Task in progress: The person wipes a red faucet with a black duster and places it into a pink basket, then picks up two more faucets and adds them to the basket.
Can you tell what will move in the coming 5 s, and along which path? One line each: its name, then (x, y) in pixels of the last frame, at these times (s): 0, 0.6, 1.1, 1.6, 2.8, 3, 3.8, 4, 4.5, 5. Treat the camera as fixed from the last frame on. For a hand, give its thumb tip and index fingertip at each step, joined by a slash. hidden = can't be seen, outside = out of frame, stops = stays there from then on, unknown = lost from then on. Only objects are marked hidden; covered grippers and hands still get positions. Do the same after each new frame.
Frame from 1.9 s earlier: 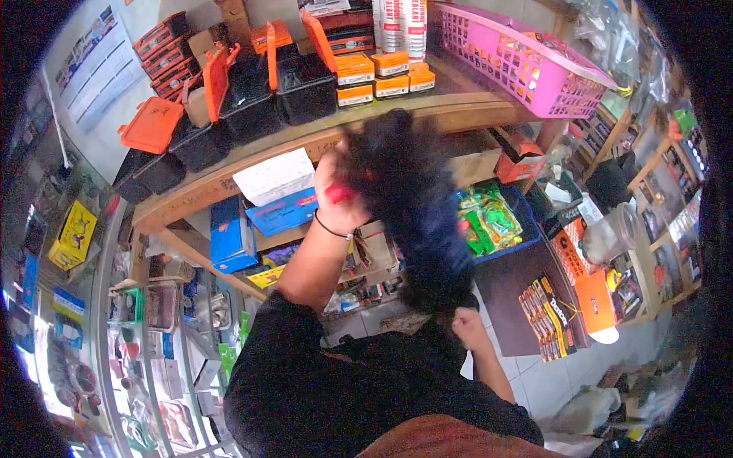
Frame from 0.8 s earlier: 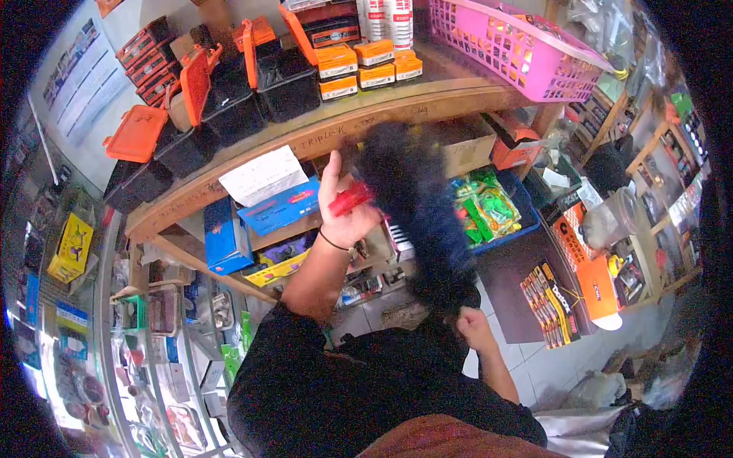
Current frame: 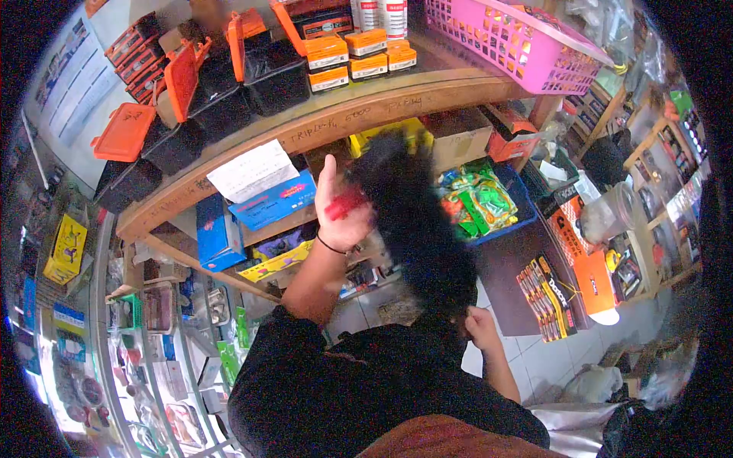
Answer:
black feather duster with pink handle: (421, 229) (415, 237) (458, 209) (417, 151) (396, 149) stops
red faucet with black handle: (345, 205) (350, 215) (366, 300) (372, 308) (365, 311) (366, 304) (405, 297) (423, 292) (488, 254) (522, 241)
open brown cardboard box: (460, 140) (460, 140) (460, 140) (460, 140) (460, 140) (460, 140) (460, 140) (460, 140) (460, 140) (490, 131)
left hand: (325, 155)/(389, 143) (341, 171)/(394, 162) (355, 278)/(380, 281) (363, 283)/(388, 287) (358, 292)/(380, 293) (364, 291)/(382, 287) (399, 286)/(405, 272) (419, 280)/(427, 270) (486, 177)/(487, 165) (463, 154)/(464, 144)
right hand: (460, 320)/(468, 329) (463, 318)/(465, 328) (475, 294)/(467, 299) (435, 204)/(436, 172) (402, 152)/(411, 136) (447, 237)/(449, 237) (405, 307)/(410, 291) (421, 304)/(426, 286) (485, 262)/(489, 243) (519, 249)/(526, 229)

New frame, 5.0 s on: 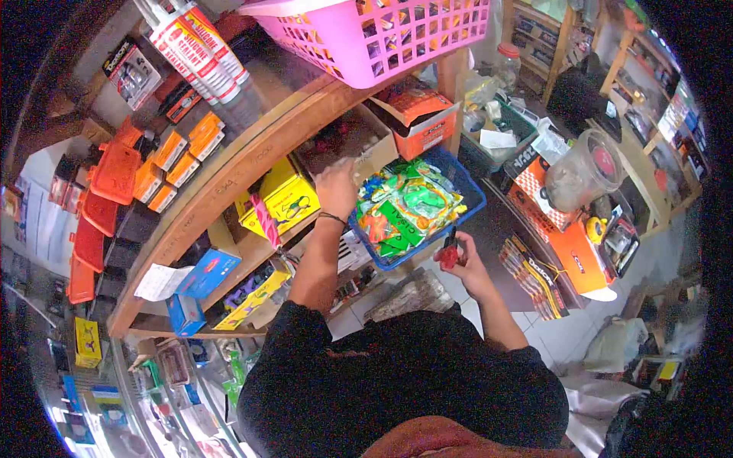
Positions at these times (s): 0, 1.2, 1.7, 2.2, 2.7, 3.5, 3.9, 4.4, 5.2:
red faucet with black handle: (448, 254) (353, 165) hidden hidden hidden hidden hidden hidden hidden
open brown cardboard box: (355, 149) (341, 180) (348, 166) (350, 165) (359, 162) (347, 153) stops
left hand: (350, 175)/(350, 163) (381, 229)/(372, 199) (381, 229)/(371, 200) (381, 227)/(373, 198) (365, 206)/(371, 184) (357, 362)/(354, 359) (350, 388)/(353, 383) unknown
right hand: (442, 266)/(452, 236) (365, 156)/(358, 150) (352, 199)/(356, 197) (348, 198)/(358, 195) (399, 186)/(398, 184) (391, 235)/(388, 222) (424, 337)/(433, 319) (427, 277)/(435, 269) outside

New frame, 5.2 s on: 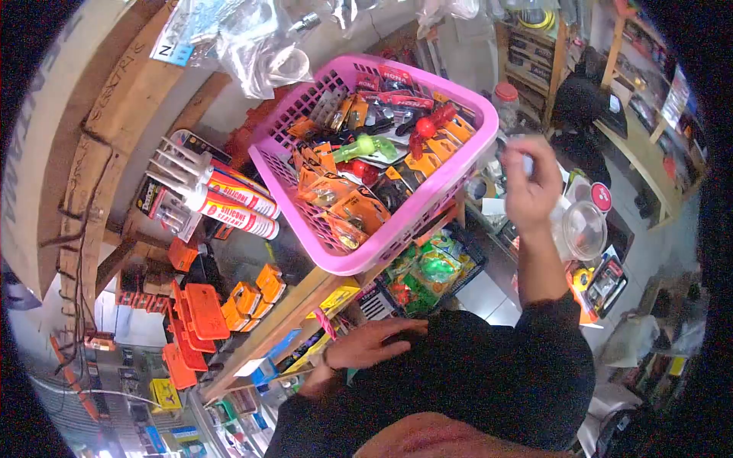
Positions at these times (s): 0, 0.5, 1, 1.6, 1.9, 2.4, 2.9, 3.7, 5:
black feather duster with pink handle: (324, 322) (324, 322) (324, 322) (324, 322) (324, 322) (324, 322) (316, 343) (453, 291) (374, 248)
red faucet with black handle: (429, 126) (415, 140) (416, 143) (417, 120) (440, 244) (362, 402) (364, 411) (369, 328) (299, 290)
left hand: (408, 341)/(417, 321) (388, 229)/(378, 198) (375, 224)/(368, 212) (370, 246)/(354, 217) (374, 350)/(354, 325) (356, 405)/(359, 395) (358, 414)/(360, 408) (364, 334)/(363, 318) (279, 292)/(289, 274)
right hand: (511, 155)/(510, 146) (419, 157)/(409, 130) (423, 154)/(416, 124) (420, 137)/(409, 83) (411, 280)/(466, 216) (373, 389)/(369, 371) (344, 369)/(341, 368) (462, 359)/(464, 361) (423, 320)/(430, 321)

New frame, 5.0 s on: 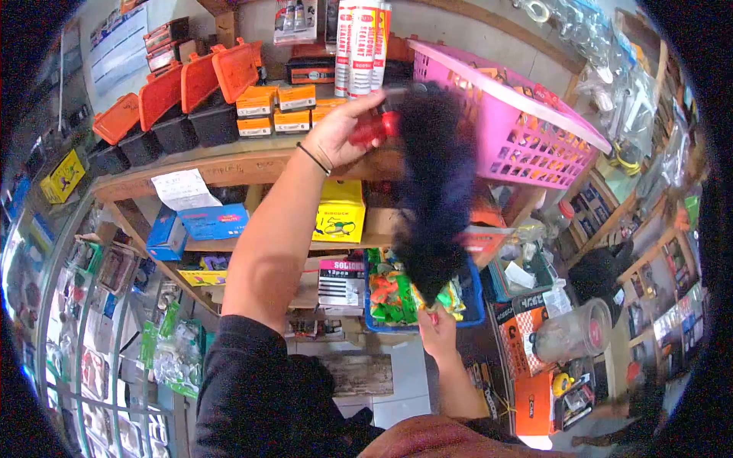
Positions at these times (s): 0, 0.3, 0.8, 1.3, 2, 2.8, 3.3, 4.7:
black feather duster with pink handle: (435, 195) (425, 208) (445, 193) (385, 194) (443, 185) (443, 184) (382, 189) (363, 191)
red faucet with black handle: (377, 127) (362, 138) (380, 129) (415, 129) (388, 125) (388, 126) (420, 130) (408, 127)
left hand: (378, 92)/(400, 94) (374, 102)/(402, 104) (377, 87)/(392, 95) (363, 82)/(385, 90) (384, 83)/(401, 97) (387, 90)/(397, 99) (395, 89)/(399, 98) (393, 92)/(398, 97)
right hand: (419, 314)/(426, 321) (417, 325)/(423, 331) (418, 312)/(427, 319) (420, 306)/(428, 312) (418, 301)/(425, 308) (413, 298)/(417, 303) stops

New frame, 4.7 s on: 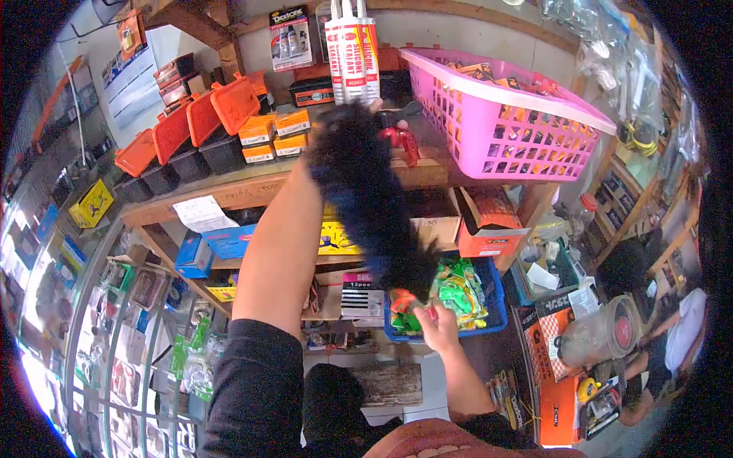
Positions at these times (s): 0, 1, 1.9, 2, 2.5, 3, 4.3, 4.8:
black feather duster with pink handle: (369, 204) (435, 195) (418, 201) (377, 206) (404, 201) (436, 200) (372, 209) (419, 197)
red faucet with black handle: (397, 137) (380, 139) (369, 142) (404, 141) (392, 140) (381, 139) (394, 138) (368, 139)
right hand: (417, 308)/(426, 313) (411, 312)/(414, 318) (411, 310)/(415, 315) (410, 313)/(413, 317) (410, 313)/(412, 313) (409, 315)/(411, 321) (415, 314)/(422, 318) (410, 314)/(411, 317)

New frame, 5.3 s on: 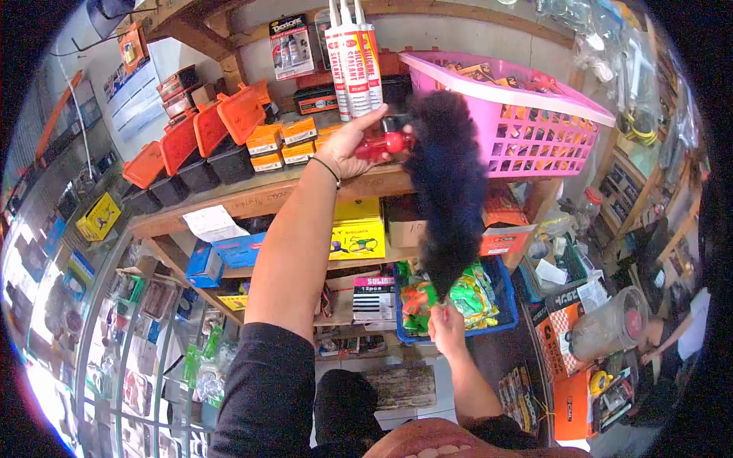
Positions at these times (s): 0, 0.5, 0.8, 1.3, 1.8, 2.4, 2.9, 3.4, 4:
black feather duster with pink handle: (449, 195) (408, 201) (427, 199) (410, 201) (399, 208) (381, 215) (439, 196) (454, 193) (436, 198)
red faucet with black handle: (386, 144) (363, 147) (379, 146) (395, 145) (411, 144) (403, 145) (378, 146) (386, 145) (380, 145)
left hand: (383, 108)/(394, 117) (379, 112)/(390, 119) (378, 113)/(388, 120) (374, 100)/(384, 112) (373, 102)/(384, 110) (362, 114)/(391, 116) (375, 112)/(392, 114) (382, 117)/(394, 121) (381, 115)/(396, 118)
right hand: (432, 308)/(429, 316) (428, 313)/(434, 322) (425, 313)/(431, 321) (424, 314)/(429, 322) (419, 320)/(429, 325) (424, 318)/(431, 321) (431, 311)/(439, 320) (437, 307)/(439, 317) (430, 316)/(438, 322)

